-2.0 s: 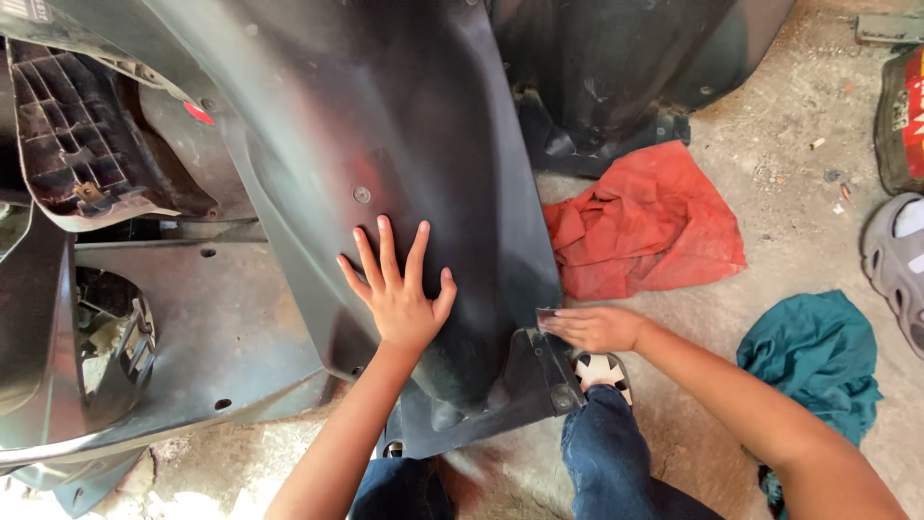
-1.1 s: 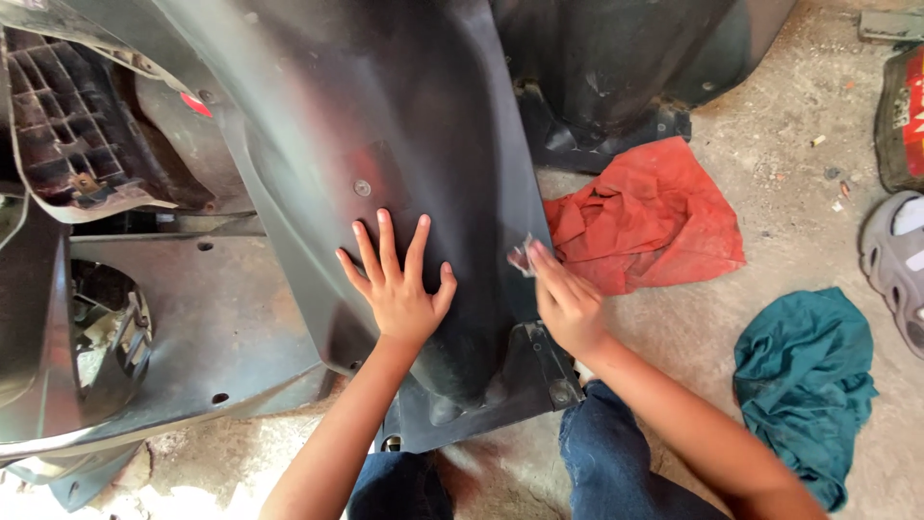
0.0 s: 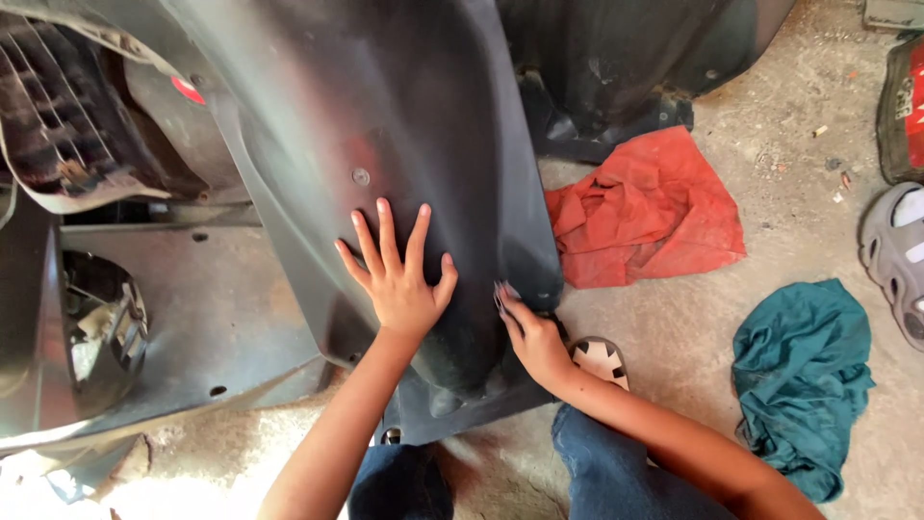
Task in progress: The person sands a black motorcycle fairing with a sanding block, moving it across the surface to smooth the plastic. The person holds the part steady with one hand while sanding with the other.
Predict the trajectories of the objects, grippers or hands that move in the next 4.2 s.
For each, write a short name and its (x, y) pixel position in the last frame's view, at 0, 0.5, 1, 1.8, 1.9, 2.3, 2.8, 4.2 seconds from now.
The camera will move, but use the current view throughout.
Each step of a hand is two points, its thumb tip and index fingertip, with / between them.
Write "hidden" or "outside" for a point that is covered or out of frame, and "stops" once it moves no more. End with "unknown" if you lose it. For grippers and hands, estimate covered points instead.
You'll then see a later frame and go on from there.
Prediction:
small folded gray sandpaper: (502, 298) (509, 321) (496, 299) (495, 299) (507, 315) (499, 300) (490, 297) (437, 321)
left hand: (443, 252)/(425, 207) (442, 254)/(423, 208) (441, 253)/(421, 209) (439, 254)/(419, 211) (440, 255)/(420, 211) (438, 257)/(416, 214) (436, 258)/(413, 213) (409, 252)/(374, 213)
right hand: (504, 315)/(502, 293) (513, 336)/(508, 312) (498, 320)/(497, 291) (499, 327)/(496, 298) (508, 335)/(505, 310) (503, 326)/(500, 299) (490, 324)/(491, 298) (441, 340)/(428, 313)

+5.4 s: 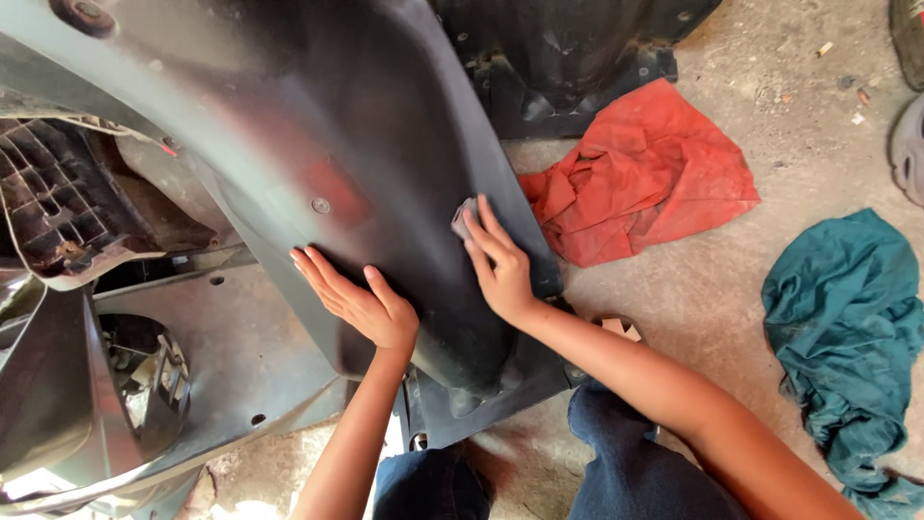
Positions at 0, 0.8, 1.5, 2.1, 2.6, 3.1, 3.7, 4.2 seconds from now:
small folded gray sandpaper: (466, 218) (462, 205) (453, 196) (428, 218) (438, 228) (473, 196) (464, 170) (448, 184)
right hand: (471, 240)/(467, 211) (467, 227)/(462, 198) (461, 222)/(450, 195) (447, 248)/(427, 214) (454, 262)/(441, 223) (480, 220)/(471, 202) (488, 211)/(469, 179) (472, 232)/(446, 201)

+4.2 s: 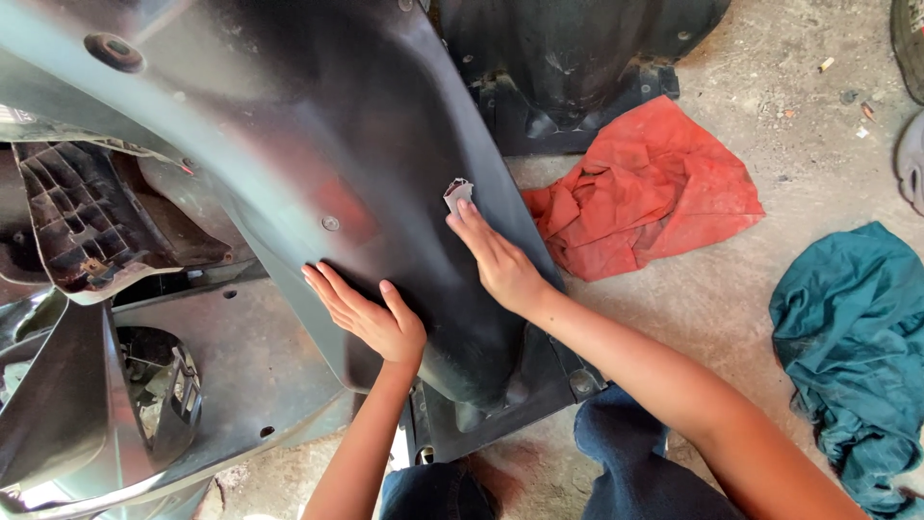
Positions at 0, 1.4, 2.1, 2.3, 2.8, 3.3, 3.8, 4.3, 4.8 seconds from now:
small folded gray sandpaper: (459, 196) (403, 218) (437, 152) (394, 198) (369, 220) (361, 200) (360, 176) (388, 207) (457, 225)
right hand: (482, 243)/(457, 212) (430, 252)/(408, 224) (449, 200)/(439, 158) (423, 234)/(399, 205) (404, 250)/(374, 226) (398, 227)/(365, 205) (387, 210)/(361, 182) (417, 237)/(394, 211) (462, 260)/(459, 228)

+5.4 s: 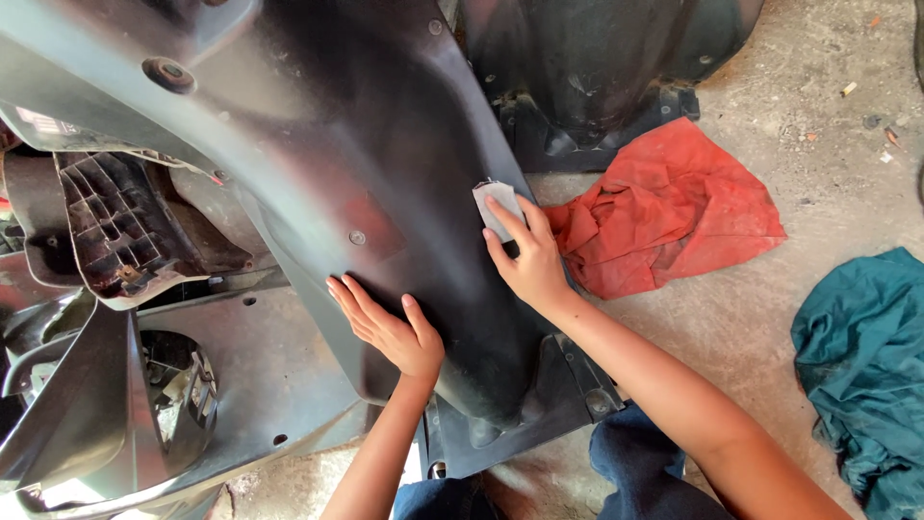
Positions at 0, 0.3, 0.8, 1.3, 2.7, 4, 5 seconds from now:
small folded gray sandpaper: (498, 208) (503, 186) (505, 188) (513, 221) (508, 199) (525, 211) (529, 283)
right hand: (487, 234)/(491, 199) (502, 221)/(495, 188) (514, 211)/(506, 187) (513, 261)/(507, 226) (515, 239)/(499, 203) (527, 250)/(519, 216) (551, 316)/(526, 294)

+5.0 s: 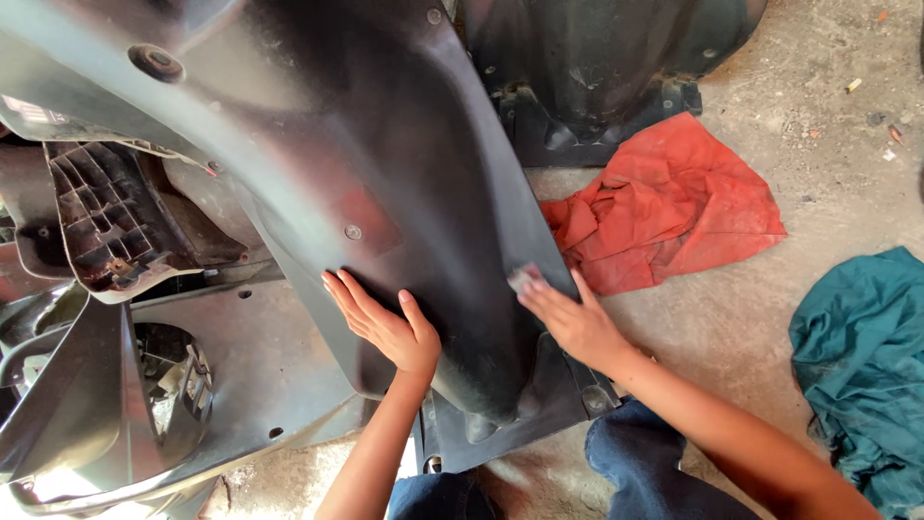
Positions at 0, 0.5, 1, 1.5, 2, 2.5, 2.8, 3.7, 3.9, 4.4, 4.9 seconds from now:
small folded gray sandpaper: (527, 282) (518, 258) (534, 302) (531, 296) (538, 309) (543, 313) (551, 319) (563, 315) (557, 298) (548, 290) (553, 314)
right hand: (549, 315)/(524, 294) (529, 278)/(509, 252) (559, 322)/(528, 305) (551, 317)/(526, 299) (564, 320)/(530, 315) (559, 326)/(533, 315) (563, 328)/(539, 317) (581, 316)/(549, 315) (572, 305)/(541, 299) (568, 300)/(536, 292) (571, 322)/(538, 315)

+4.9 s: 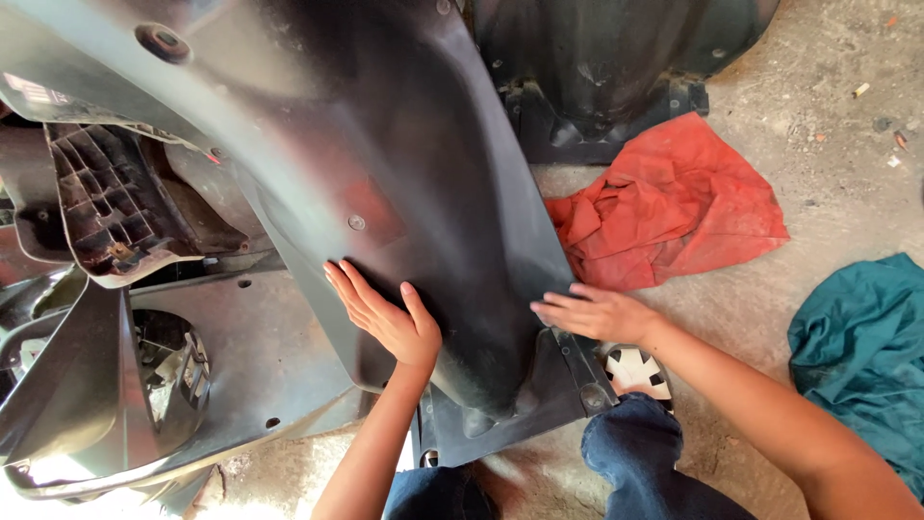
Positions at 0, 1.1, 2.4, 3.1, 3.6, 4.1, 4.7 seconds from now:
small folded gray sandpaper: (552, 311) (558, 319) (561, 367) (559, 315) (573, 326) (563, 339) (566, 320)
left hand: (405, 281)/(341, 263) (404, 278)/(339, 261) (432, 269)/(383, 242) stops
right hand: (570, 319)/(537, 311) (588, 329)/(562, 319) (568, 361)/(550, 341) (573, 327)/(566, 318) (580, 327)/(569, 315) (584, 349)/(568, 339) (571, 332)/(568, 325)

